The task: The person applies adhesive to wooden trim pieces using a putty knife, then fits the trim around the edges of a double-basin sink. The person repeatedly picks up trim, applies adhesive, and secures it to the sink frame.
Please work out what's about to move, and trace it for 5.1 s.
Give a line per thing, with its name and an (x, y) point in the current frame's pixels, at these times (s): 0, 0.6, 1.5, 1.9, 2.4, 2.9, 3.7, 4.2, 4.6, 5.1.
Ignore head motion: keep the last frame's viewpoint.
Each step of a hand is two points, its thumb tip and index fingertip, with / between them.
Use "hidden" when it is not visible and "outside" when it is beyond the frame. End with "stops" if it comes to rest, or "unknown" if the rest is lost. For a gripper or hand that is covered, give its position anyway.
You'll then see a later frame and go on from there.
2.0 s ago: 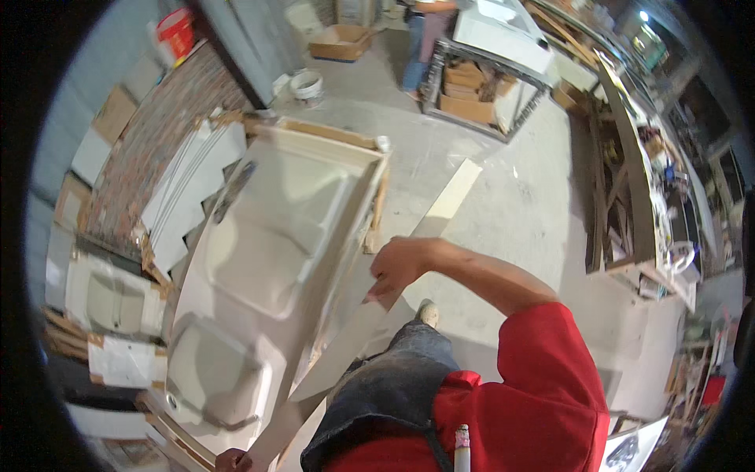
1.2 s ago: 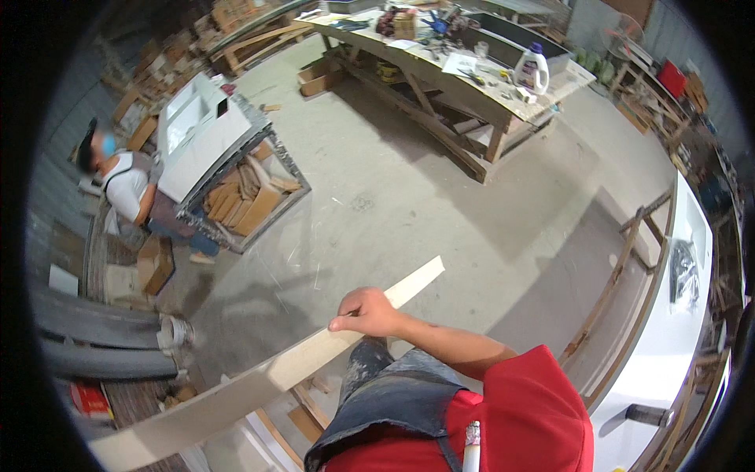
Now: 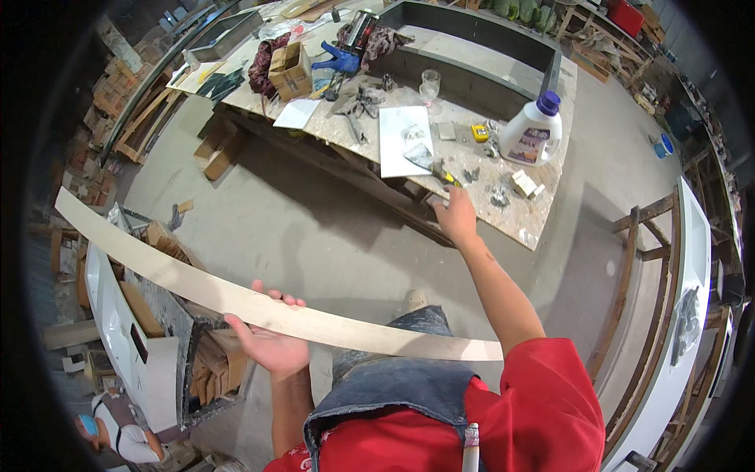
long pale trim strip: (257, 309) (257, 173) (302, 108) (363, 104) (457, 187) (561, 186) (619, 263) (634, 235) (628, 219) (603, 206)
putty knife with yellow and black handle: (436, 170) (426, 157) (420, 96) (473, 117) (547, 287) (555, 398) (710, 346) hidden hidden (696, 144)
left hand: (226, 316)/(259, 281) (238, 172)/(271, 159) (309, 141)/(338, 136) (374, 146)/(392, 150) (459, 174)/(471, 193) (500, 274)/(510, 267) (469, 352)/(485, 342) (462, 351)/(468, 339) (462, 346)/(469, 333) (464, 337)/(467, 328)
right hand: (436, 203)/(448, 187) (433, 170)/(439, 161) (431, 115)/(436, 105) (474, 138)/(484, 126) (519, 303)/(543, 289) (522, 411)/(549, 403) (679, 377)/(704, 352) unknown

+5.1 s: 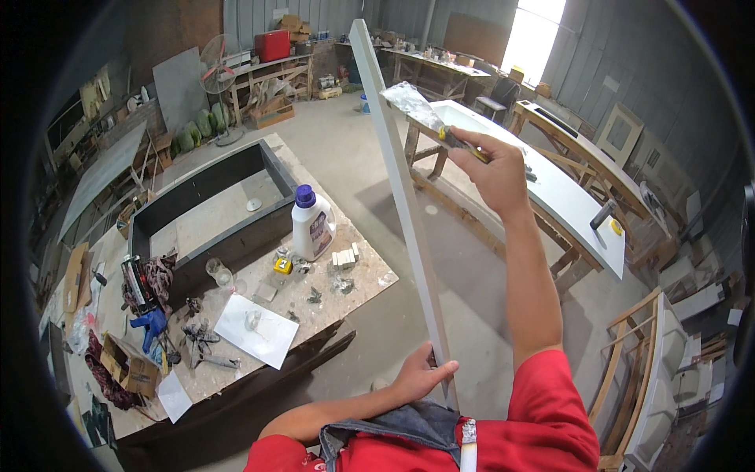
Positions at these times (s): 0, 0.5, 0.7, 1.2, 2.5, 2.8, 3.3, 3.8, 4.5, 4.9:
long pale trim strip: (409, 215) (393, 218) (376, 219) (314, 253) (213, 296) (210, 283) (213, 295) (214, 302) (205, 318) (199, 332)
putty knife with yellow and black handle: (440, 131) (405, 157) (408, 202) (363, 292) (127, 212) (114, 194) (136, 218) (190, 257) (253, 313) (253, 349)
left hand: (455, 361)/(447, 357) (447, 358)/(439, 350) (438, 354)/(431, 346) (387, 347)/(381, 338) (335, 375)/(331, 372) (340, 375)/(334, 366) (338, 379)/(333, 374) (331, 377)/(327, 373) (308, 376)/(307, 372) (291, 377)/(293, 374)
right hand: (454, 155)/(455, 132) (417, 187)/(421, 163) (421, 227)/(422, 204) (365, 300)/(360, 284) (139, 215)/(137, 207) (123, 198)/(123, 187) (150, 222)/(147, 210) (208, 267)/(201, 250) (274, 326)/(263, 308) (276, 359)/(262, 343)

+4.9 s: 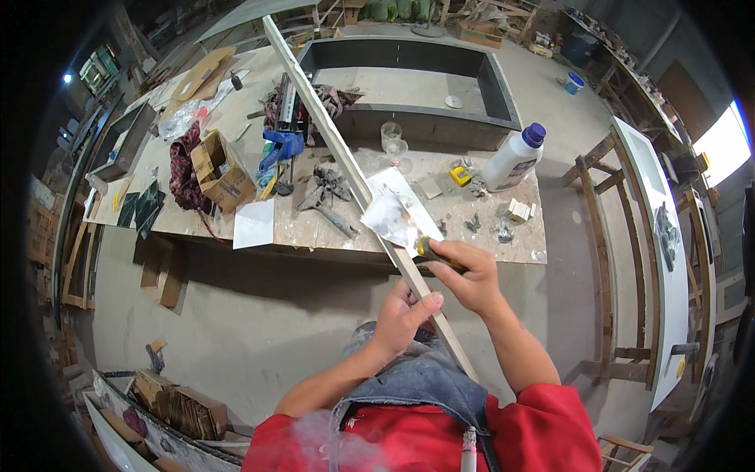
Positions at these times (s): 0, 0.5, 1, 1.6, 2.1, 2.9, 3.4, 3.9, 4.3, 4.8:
long pale trim strip: (359, 186) (336, 225) (282, 256) (278, 212) (275, 210) (273, 209) (262, 218) (240, 246) (232, 254) (223, 270)
putty knife with yellow and black handle: (416, 242) (446, 233) (411, 235) (359, 203) (355, 226) (455, 271) (472, 300) (537, 314) (551, 290) (567, 256)
left hand: (436, 295)/(432, 289) (363, 250)/(374, 253) (269, 248)/(297, 254) (261, 223)/(304, 229) (249, 214)/(291, 200) (191, 162)/(233, 157) (145, 143)/(179, 149) (120, 162)/(139, 172) (122, 180)/(124, 193) (104, 206)/(106, 218)
right hand: (434, 267)/(433, 243) (455, 249)/(455, 233) (419, 248)/(420, 248) (393, 220)/(374, 196) (390, 246)/(380, 222) (482, 293)/(475, 271) (504, 314)/(490, 288) (563, 320)/(548, 299) (573, 299)/(559, 277) (589, 265)/(580, 245)

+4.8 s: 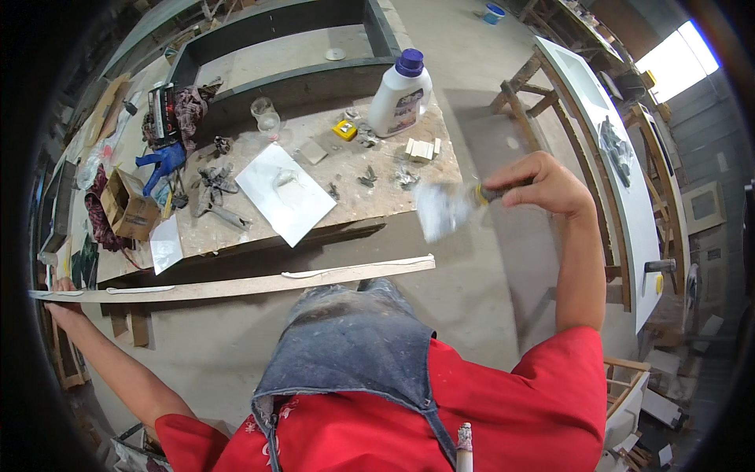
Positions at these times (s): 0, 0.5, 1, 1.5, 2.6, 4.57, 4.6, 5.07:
long pale trim strip: (159, 294) (141, 352) (148, 347) (153, 335) (145, 340) (479, 308) (510, 315) (643, 344)
putty knife with yellow and black handle: (473, 197) (321, 188) (298, 194) (272, 258) (403, 210) (572, 375) (573, 389) (547, 456)
right hand: (507, 204)/(488, 181) (331, 197)/(326, 185) (321, 193)/(312, 187) (311, 249)/(281, 239) (438, 210)/(409, 191) (566, 393)/(569, 378) (567, 403)/(571, 388) (543, 461)/(545, 454)

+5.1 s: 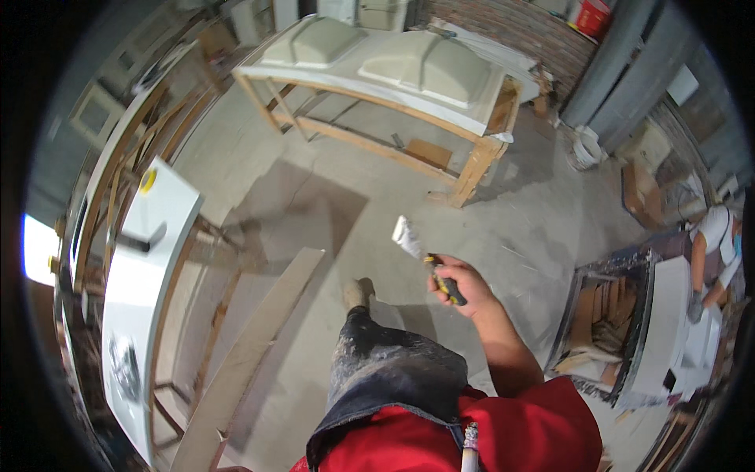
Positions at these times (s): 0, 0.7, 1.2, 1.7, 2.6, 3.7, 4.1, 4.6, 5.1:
long pale trim strip: (208, 434) hidden hidden hidden hidden outside outside outside outside
putty knife with yellow and black handle: (428, 258) (464, 140) (462, 126) (468, 131) (438, 127) (405, 110) (376, 106) (353, 128) (356, 278)
right hand: (442, 267)/(427, 258) (456, 147)/(463, 148) (454, 127)/(461, 132) (458, 132)/(463, 138) (429, 127)/(434, 133) (395, 111)/(405, 114) (362, 109)/(373, 112) (337, 127)/(350, 136) (341, 265)/(353, 280)

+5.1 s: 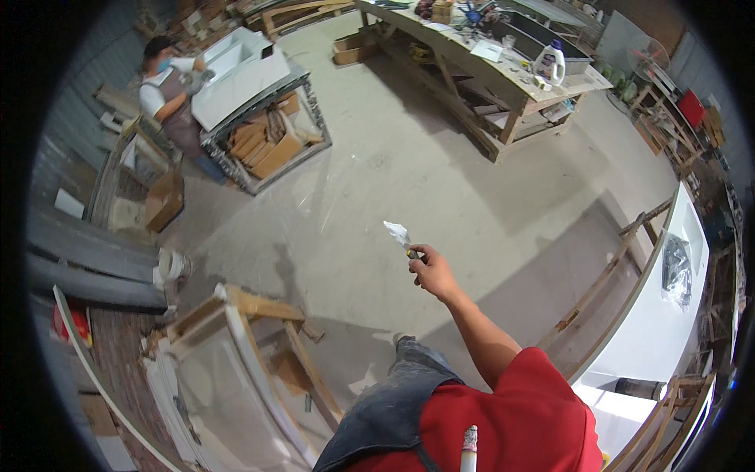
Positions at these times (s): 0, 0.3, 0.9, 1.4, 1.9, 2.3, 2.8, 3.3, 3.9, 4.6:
long pale trim strip: (124, 427) (143, 272) (274, 53) (334, 6) (324, 21) (256, 74) (308, 82) (654, 331) hidden hidden
putty knife with yellow and black handle: (407, 247) (453, 175) (497, 70) (495, 61) (498, 70) (421, 34) (297, 104) (221, 264) (226, 381) (264, 441)
left hand: outside (205, 373)/(216, 369) (282, 105)/(294, 105) (361, 32)/(367, 41) (354, 41)/(360, 49) (311, 93)/(320, 100) (344, 93)/(344, 132) unknown
right hand: (412, 262)/(411, 250) (454, 182)/(455, 179) (496, 72)/(499, 73) (494, 62)/(496, 65) (499, 70)/(500, 74) (428, 32)/(422, 35) (303, 95)/(297, 107) (219, 248)/(224, 265) (224, 374)/(229, 381) (266, 443)/(263, 436)

